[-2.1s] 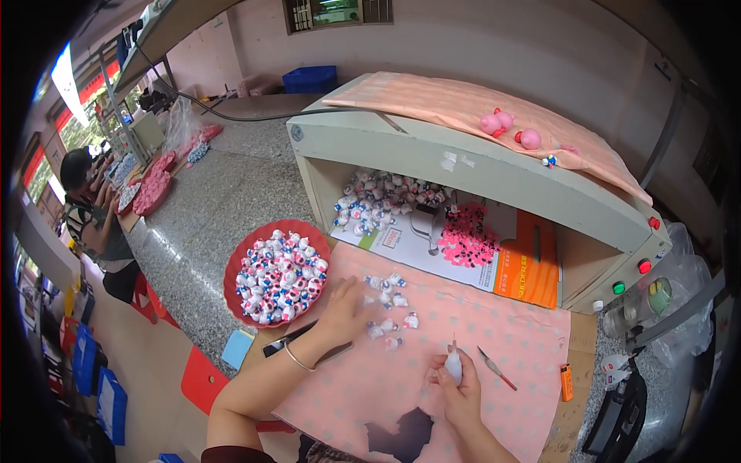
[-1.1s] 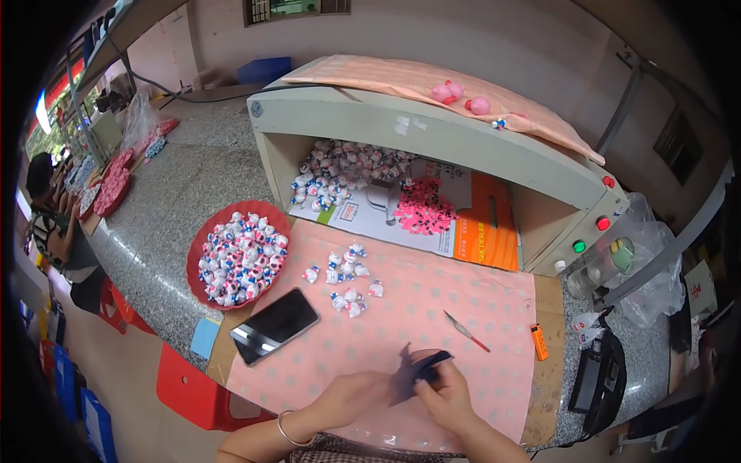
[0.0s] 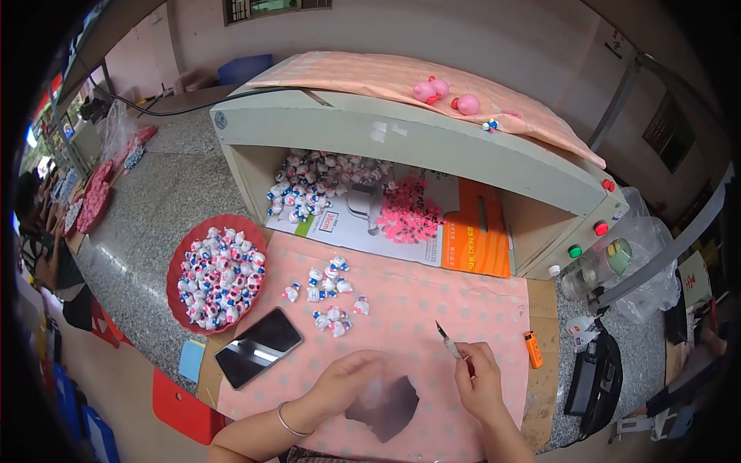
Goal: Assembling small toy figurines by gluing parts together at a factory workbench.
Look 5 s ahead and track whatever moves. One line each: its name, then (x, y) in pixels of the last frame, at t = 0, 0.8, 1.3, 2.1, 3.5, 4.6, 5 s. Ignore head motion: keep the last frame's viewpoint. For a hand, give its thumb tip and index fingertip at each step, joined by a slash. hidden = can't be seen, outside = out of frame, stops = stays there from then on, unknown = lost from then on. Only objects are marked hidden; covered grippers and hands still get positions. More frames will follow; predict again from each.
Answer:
small white glue bottle: (372, 391) (351, 386) (348, 389) (340, 391) (335, 388) (362, 399) (392, 389)
red-handled craft knife: (454, 350) (414, 337) (412, 339) (400, 361) (420, 338) (434, 354) (434, 354)
white cat figurine: (322, 319) (322, 319) (322, 319) (322, 319) (322, 319) (361, 351) (377, 362)
left hand: (373, 366)/(385, 358) (363, 360)/(375, 349) (359, 362)/(371, 346) (350, 361)/(367, 348) (346, 357)/(364, 347) (258, 353)/(258, 336) (324, 388)/(340, 372)
right hand: (459, 365)/(457, 348) (421, 359)/(406, 342) (413, 364)/(400, 348) (404, 368)/(388, 351) (417, 359)/(408, 342) (350, 407)/(363, 384) (391, 397)/(399, 379)

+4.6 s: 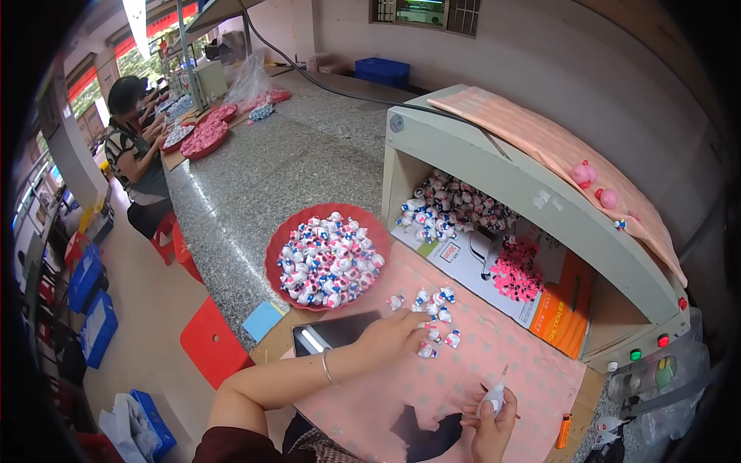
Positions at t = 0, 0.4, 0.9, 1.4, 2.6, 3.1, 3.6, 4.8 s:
small white glue bottle: (494, 398) (520, 395) (524, 379) (521, 373) (524, 375) (519, 377) (520, 378) (526, 374)
left hand: (426, 341)/(429, 327) (470, 384)/(480, 374) (476, 362)/(485, 349) stops
right hand: (487, 402)/(496, 388) (521, 399)/(525, 389) (526, 381)/(528, 374) (520, 375)/(526, 370) (520, 379)/(528, 372) (515, 381)/(526, 373) (515, 381)/(525, 374) (522, 377)/(529, 370)

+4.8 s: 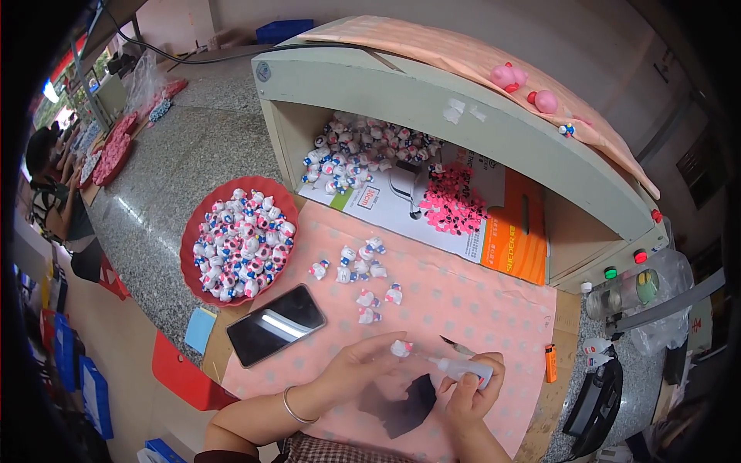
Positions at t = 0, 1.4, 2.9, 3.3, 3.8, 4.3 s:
small white glue bottle: (467, 370) (409, 410) (447, 364) (440, 368) (444, 360) (430, 388)
white cat figurine: (401, 348) (361, 387) (416, 356) (333, 301) hidden hidden
white cat figurine: (367, 315) (367, 315) (367, 315) (367, 315) (366, 319) (404, 350)
tiny pink bow piece: hidden (366, 395) (421, 359) (337, 297) hidden hidden
left hand: (394, 361)/(404, 335) (349, 398)/(364, 367) (405, 361)/(417, 346) (318, 314)/(327, 289) (360, 344)/(358, 322) (384, 386)/(395, 358)
right hand: (462, 376)/(471, 364) (377, 406)/(383, 399) (419, 367)/(427, 359) (418, 370)/(428, 351) (436, 370)/(446, 345) (421, 398)/(436, 374)

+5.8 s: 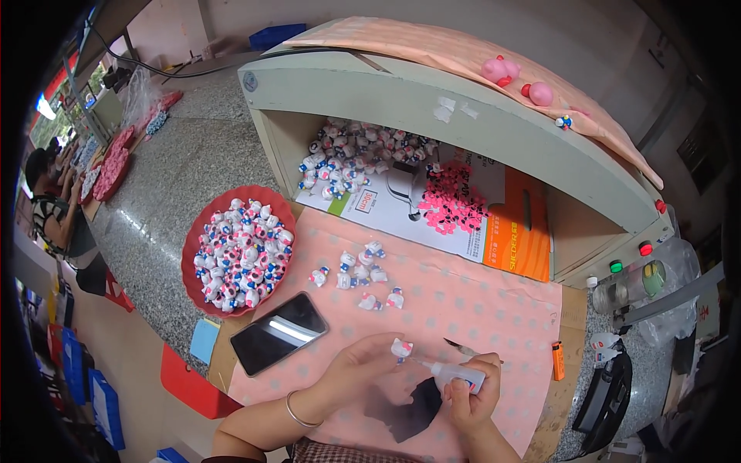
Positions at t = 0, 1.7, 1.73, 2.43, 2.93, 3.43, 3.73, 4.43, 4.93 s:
small white glue bottle: (460, 376) (463, 424) (457, 425) (453, 407) (454, 405) (464, 408) (420, 406) (425, 398) (423, 373)
red-handled craft knife: (465, 351) (519, 386) (512, 387) (501, 371) (501, 369) (504, 362) (462, 356) stops
white cat figurine: (401, 348) (422, 409) (417, 410) (416, 399) (416, 398) (425, 400) (395, 396) (393, 382) (393, 350)
left hand: (393, 361)/(400, 338) (462, 440)/(466, 417) (459, 441)/(462, 419) (454, 424)/(458, 400) (455, 421)/(459, 399) (466, 424)/(470, 403) (421, 424)/(426, 401) (416, 409)/(429, 395) (405, 369)/(418, 354)
right hand: (452, 381)/(464, 368) (548, 391)/(547, 377) (534, 394)/(530, 381) (487, 376)/(484, 371) (495, 368)/(485, 371) (524, 364)/(513, 368) (553, 385)/(559, 378) (467, 390)/(464, 376) (425, 382)/(431, 365)

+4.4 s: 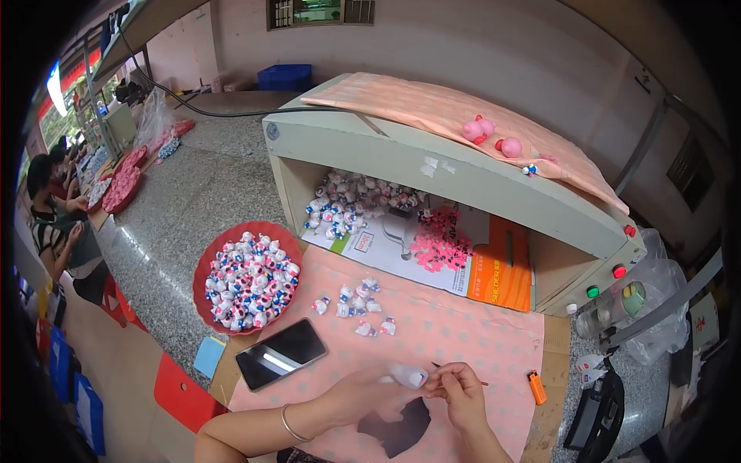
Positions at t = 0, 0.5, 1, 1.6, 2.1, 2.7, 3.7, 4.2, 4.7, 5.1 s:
small white glue bottle: (409, 376) (408, 367) (451, 378) (435, 370) (431, 370) (434, 370) (434, 370) (437, 370) (433, 371) (431, 372)
white cat figurine: (386, 379) (387, 354) (398, 376) (388, 358) (387, 350) (390, 351) (388, 352) stops
left hand: (402, 382)/(412, 376) (395, 361)/(405, 351) (396, 390)/(406, 373) (380, 366)/(388, 352) (378, 356)/(387, 342) (383, 356)/(391, 342) (381, 359)/(389, 345) (382, 358)/(389, 342) (380, 357)/(388, 342) (377, 362)/(383, 346)
right hand: (443, 376)/(441, 367) (410, 376)/(415, 361) (456, 387)/(455, 371) (439, 377)/(441, 365) (431, 375)/(437, 368) stops

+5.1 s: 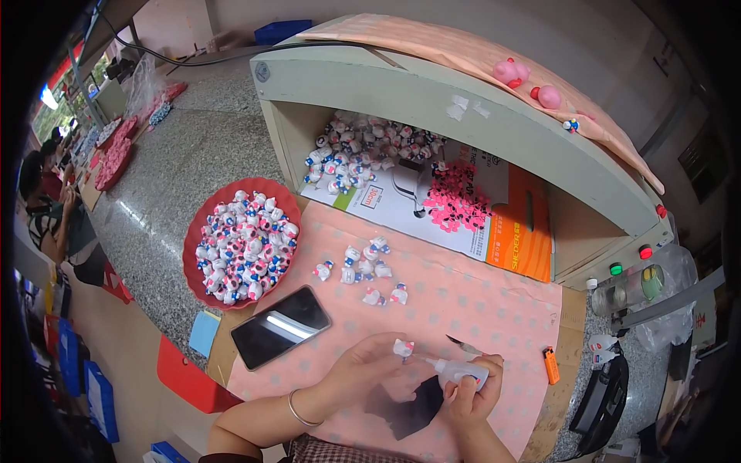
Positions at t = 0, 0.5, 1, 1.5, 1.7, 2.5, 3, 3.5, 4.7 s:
small white glue bottle: (463, 373) (452, 374) (449, 375) (454, 377) (469, 371) (447, 229) (486, 316) (447, 372) (443, 373)
white cat figurine: (403, 348) (395, 351) (396, 352) (396, 351) (403, 349) (383, 345) (390, 350) (411, 361) (411, 359)
tiny pink bow piece: hidden hidden hidden hidden hidden hidden (453, 307) (414, 368) (416, 362)
left hand: (395, 360)/(402, 337) (389, 364)/(397, 341) (391, 365)/(398, 341) (390, 366)/(398, 342) (398, 364)/(404, 340) (377, 360)/(385, 337) (381, 362)/(389, 338) (402, 375)/(412, 351) (401, 367)/(412, 348)
right hand: (465, 378)/(471, 367) (452, 378)/(459, 372) (449, 379)/(455, 372) (458, 380)/(464, 372) (469, 376)/(472, 370) (448, 238)/(452, 223) (460, 314)/(461, 315) (420, 375)/(422, 373) (416, 371)/(420, 358)

